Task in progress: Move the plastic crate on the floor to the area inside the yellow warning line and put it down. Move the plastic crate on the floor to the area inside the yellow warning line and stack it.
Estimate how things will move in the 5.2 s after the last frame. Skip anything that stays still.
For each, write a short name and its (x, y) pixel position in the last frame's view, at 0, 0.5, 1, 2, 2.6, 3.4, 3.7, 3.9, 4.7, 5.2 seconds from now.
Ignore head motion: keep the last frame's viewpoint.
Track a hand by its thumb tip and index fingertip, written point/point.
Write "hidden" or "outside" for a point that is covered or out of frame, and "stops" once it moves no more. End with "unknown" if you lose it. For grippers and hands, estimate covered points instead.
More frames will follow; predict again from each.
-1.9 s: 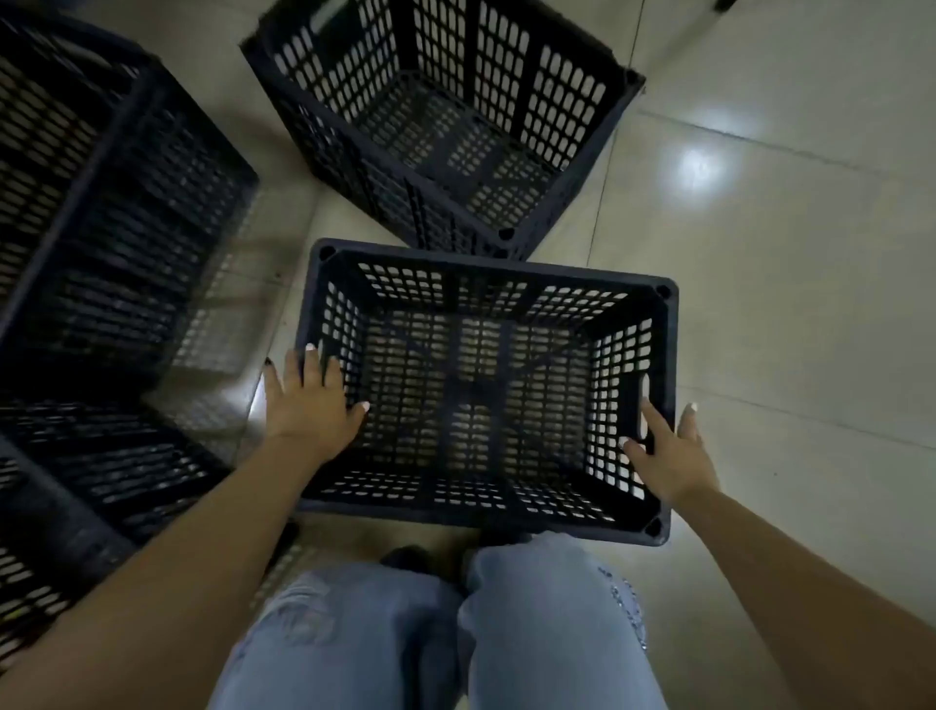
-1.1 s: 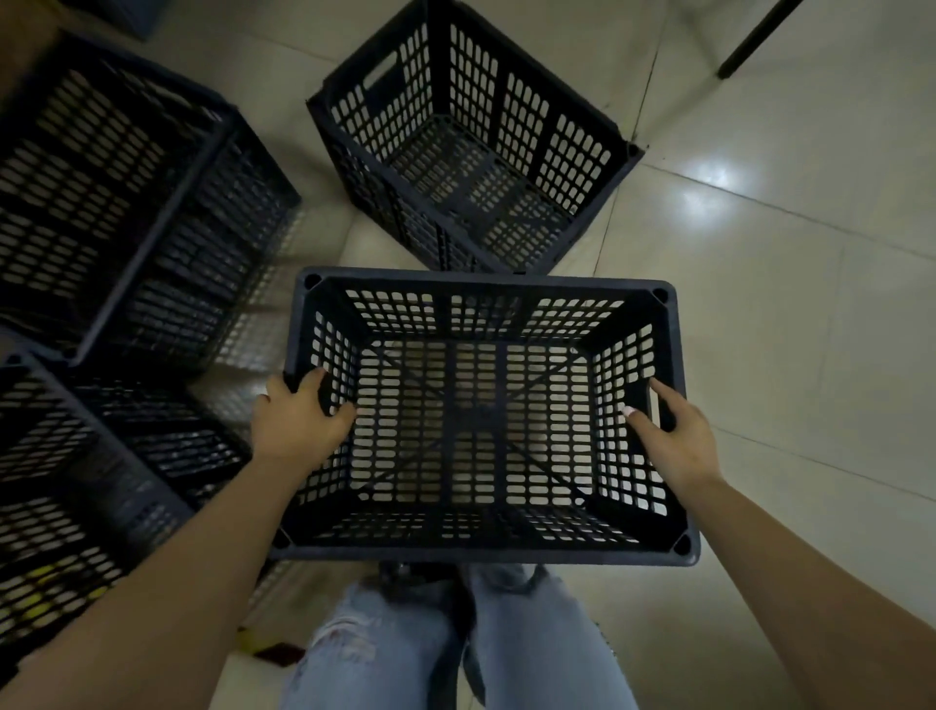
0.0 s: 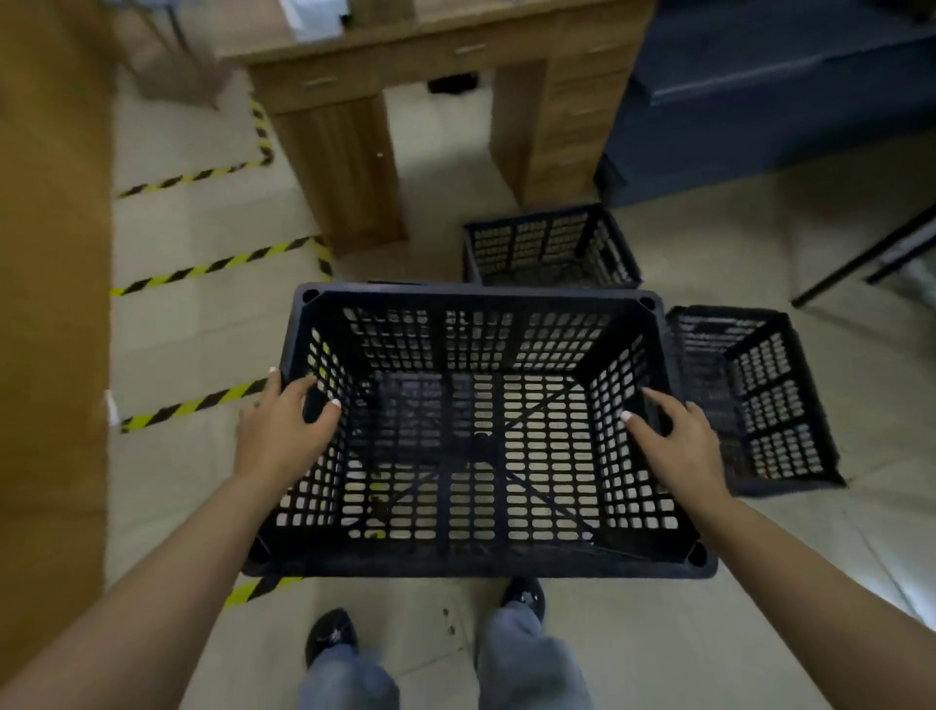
black plastic crate: (475, 436) (318, 472) (266, 501) (298, 501) (288, 494) (210, 507) stops
black plastic crate: (409, 417) (409, 417) (409, 417) (409, 417) (409, 417) (409, 417) (409, 417) (409, 417) (413, 368) (478, 394)
left hand: (334, 401)/(310, 379) outside outside (119, 498)/(113, 493) (138, 477)/(131, 461) (246, 425)/(248, 402) (330, 396)/(320, 379) (353, 390)/(341, 375) (380, 446)/(372, 432) (471, 434)/(460, 422)
right hand: (624, 412)/(644, 390) (301, 431)/(335, 407) (200, 435)/(232, 416) (259, 446)/(280, 434) (252, 465)/(278, 438) (368, 462)/(396, 435) (426, 436)/(441, 409) (437, 421)/(448, 394) (460, 475)/(449, 458) (575, 434)/(573, 418)

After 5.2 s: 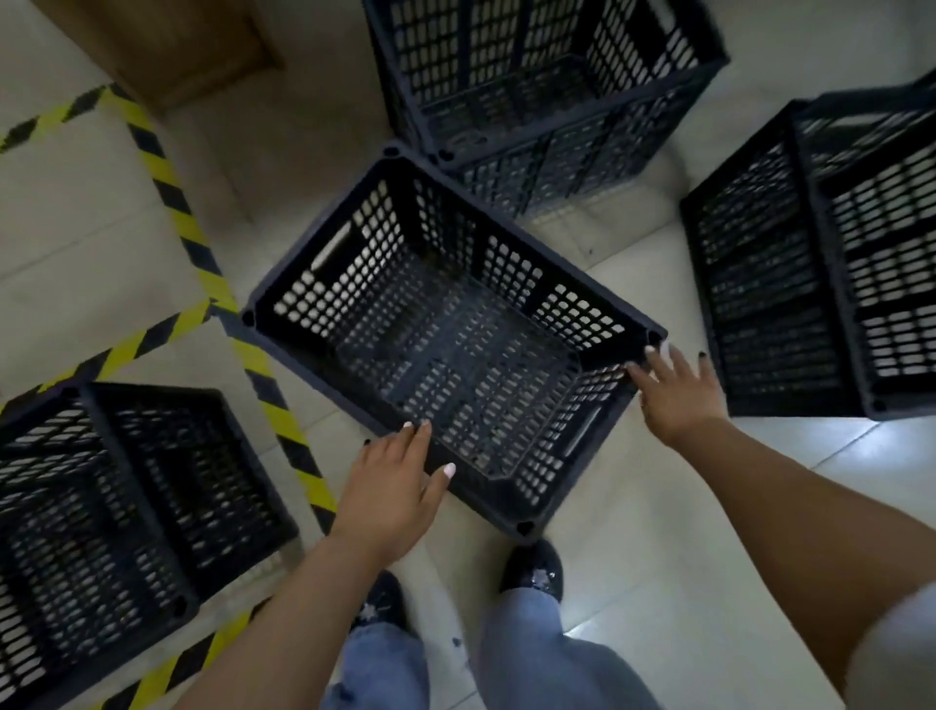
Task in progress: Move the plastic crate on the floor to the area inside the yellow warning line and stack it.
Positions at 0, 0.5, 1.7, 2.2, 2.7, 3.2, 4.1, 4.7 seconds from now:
black plastic crate: (450, 344) (501, 325) (506, 343) (406, 435) outside outside outside outside
left hand: (451, 464)/(425, 416) (539, 400)/(485, 358) (466, 392)/(421, 392) (284, 530)/(207, 520) outside outside outside outside
right hand: (647, 389)/(633, 356) (640, 359)/(648, 307) (536, 279)/(524, 249) (464, 279)/(424, 193) outside outside outside outside

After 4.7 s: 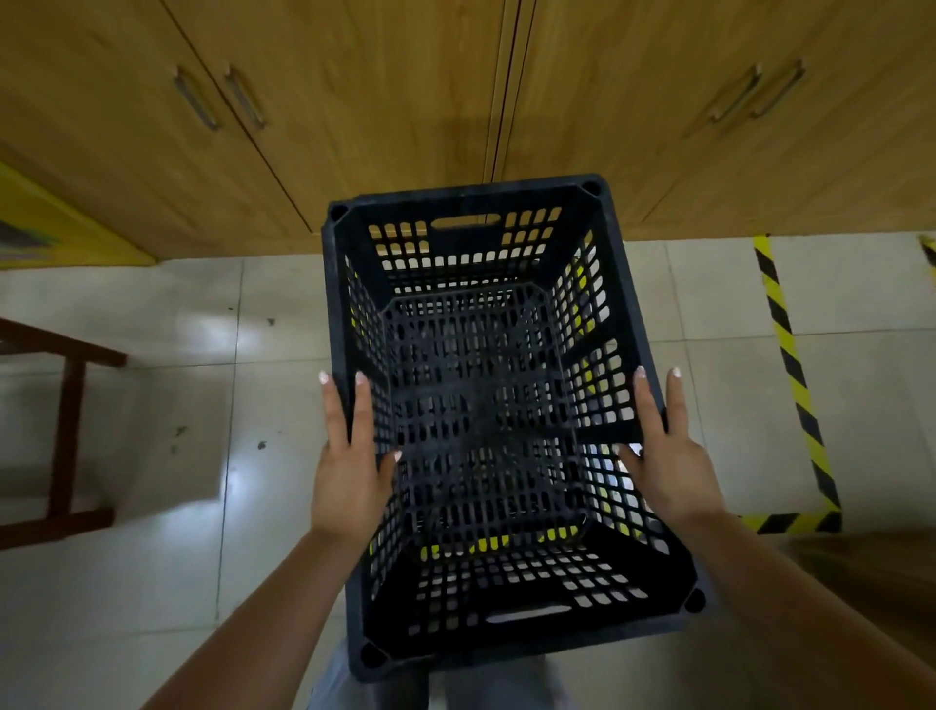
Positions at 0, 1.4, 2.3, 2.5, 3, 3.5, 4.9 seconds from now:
black plastic crate: (497, 425) (481, 372) (488, 377) (496, 380) (487, 378) (473, 381) (493, 380)
left hand: (399, 453)/(358, 375) (390, 390)/(328, 330) (392, 393)/(331, 338) (404, 407)/(339, 350) (392, 401)/(331, 346) (376, 396)/(326, 345) (381, 395)/(310, 338)
right hand: (621, 440)/(646, 371) (574, 371)/(625, 310) (591, 364)/(632, 307) (591, 370)/(634, 307) (578, 377)/(627, 313) (559, 379)/(619, 314) (551, 381)/(612, 318)

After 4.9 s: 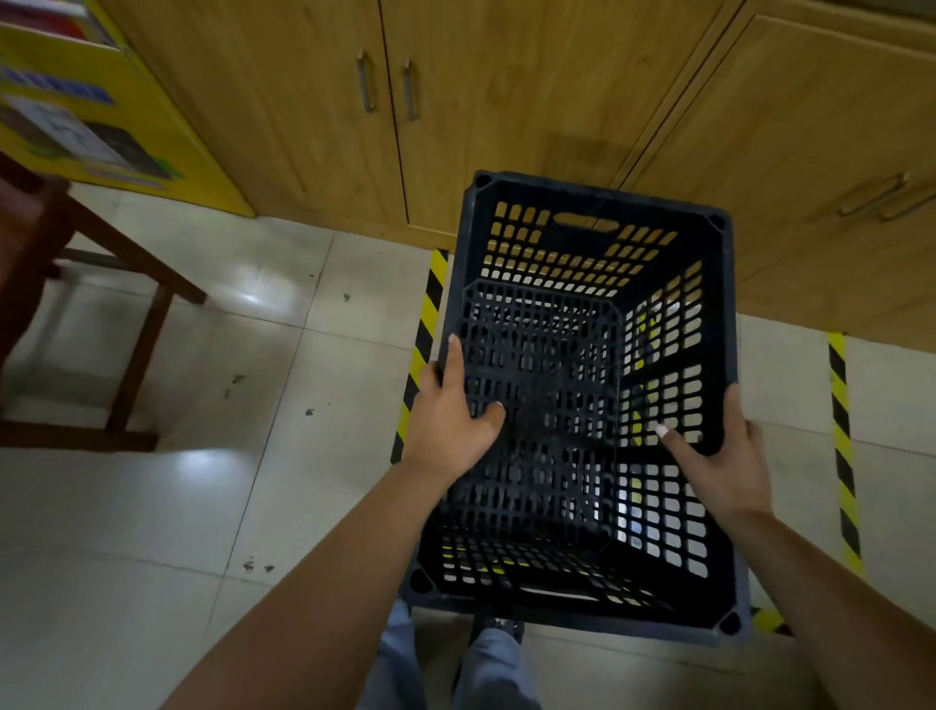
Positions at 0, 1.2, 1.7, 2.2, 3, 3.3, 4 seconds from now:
black plastic crate: (578, 410) (576, 394) (579, 392) (570, 396) (573, 379) stops
left hand: (501, 399)/(449, 329) (503, 404)/(459, 329) (508, 399)/(464, 327) (515, 403)/(469, 322) (417, 436)/(454, 382) (403, 432)/(452, 385) (409, 381)/(472, 342)
right hand: (662, 427)/(735, 382) (665, 438)/(739, 384) (672, 441)/(739, 395) (665, 445)/(745, 406) (448, 601)/(519, 553) (383, 568)/(470, 541) (389, 525)/(474, 536)

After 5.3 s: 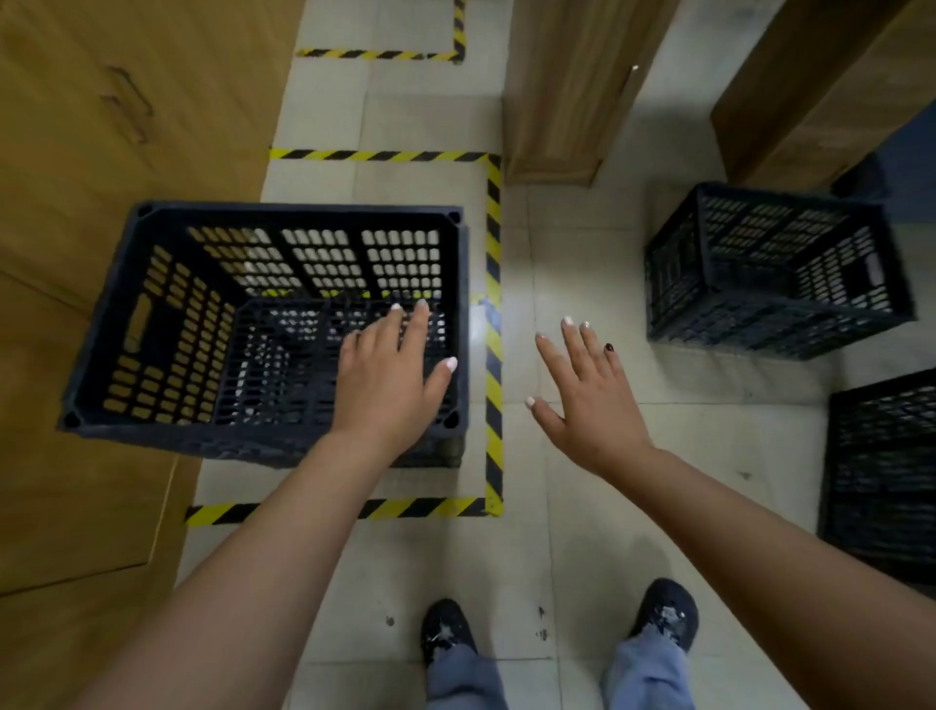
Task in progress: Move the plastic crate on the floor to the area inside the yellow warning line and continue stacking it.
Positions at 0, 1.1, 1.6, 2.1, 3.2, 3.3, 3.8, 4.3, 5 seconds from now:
black plastic crate: (775, 274) (775, 274) (775, 274) (775, 274) (701, 250) (700, 244) (709, 246) (699, 261) (794, 184)
left hand: (451, 352)/(418, 295) (927, 270)/(880, 234) (892, 218)/(825, 216) (825, 279)/(780, 267) (724, 292)/(678, 292) (712, 289)/(670, 286) (693, 273)/(654, 270) (688, 278)/(650, 284) (759, 214)/(708, 220)
right hand: (530, 390)/(542, 326) outside outside (856, 290)/(844, 273) (719, 307)/(696, 291) (721, 289)/(699, 270) (730, 215)/(710, 198) (718, 223)/(695, 217) (791, 131)/(761, 113)

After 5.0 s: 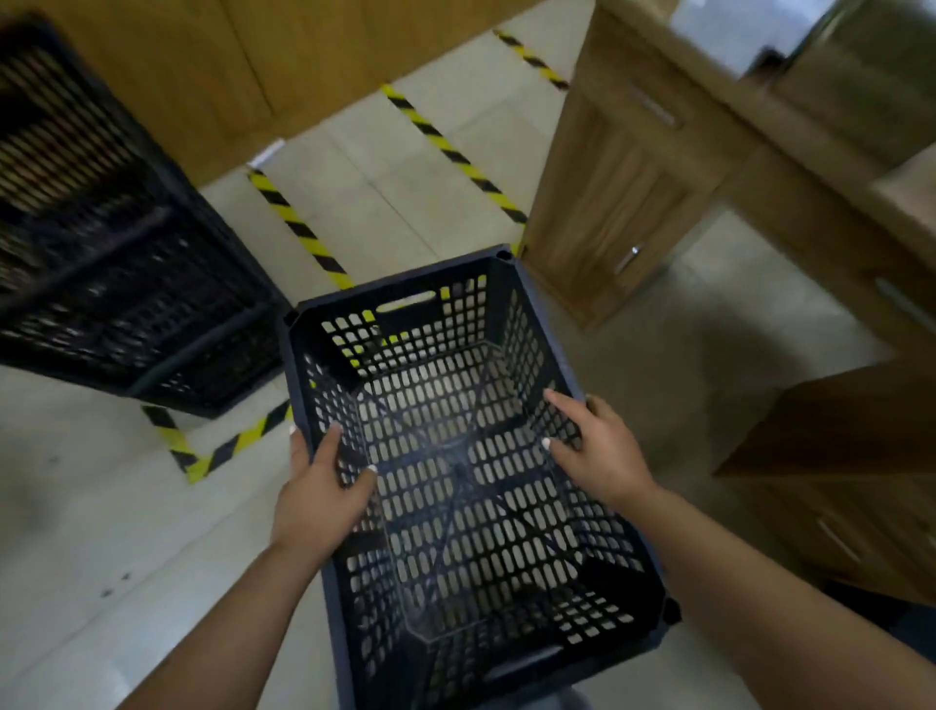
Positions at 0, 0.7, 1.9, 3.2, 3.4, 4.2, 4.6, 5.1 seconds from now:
black plastic crate: (468, 483) (18, 464) outside outside outside outside outside outside
left hand: (375, 465)/(337, 418) outside outside outside outside outside outside outside
right hand: (547, 435)/(549, 386) (235, 255)/(242, 102) outside outside outside outside outside outside

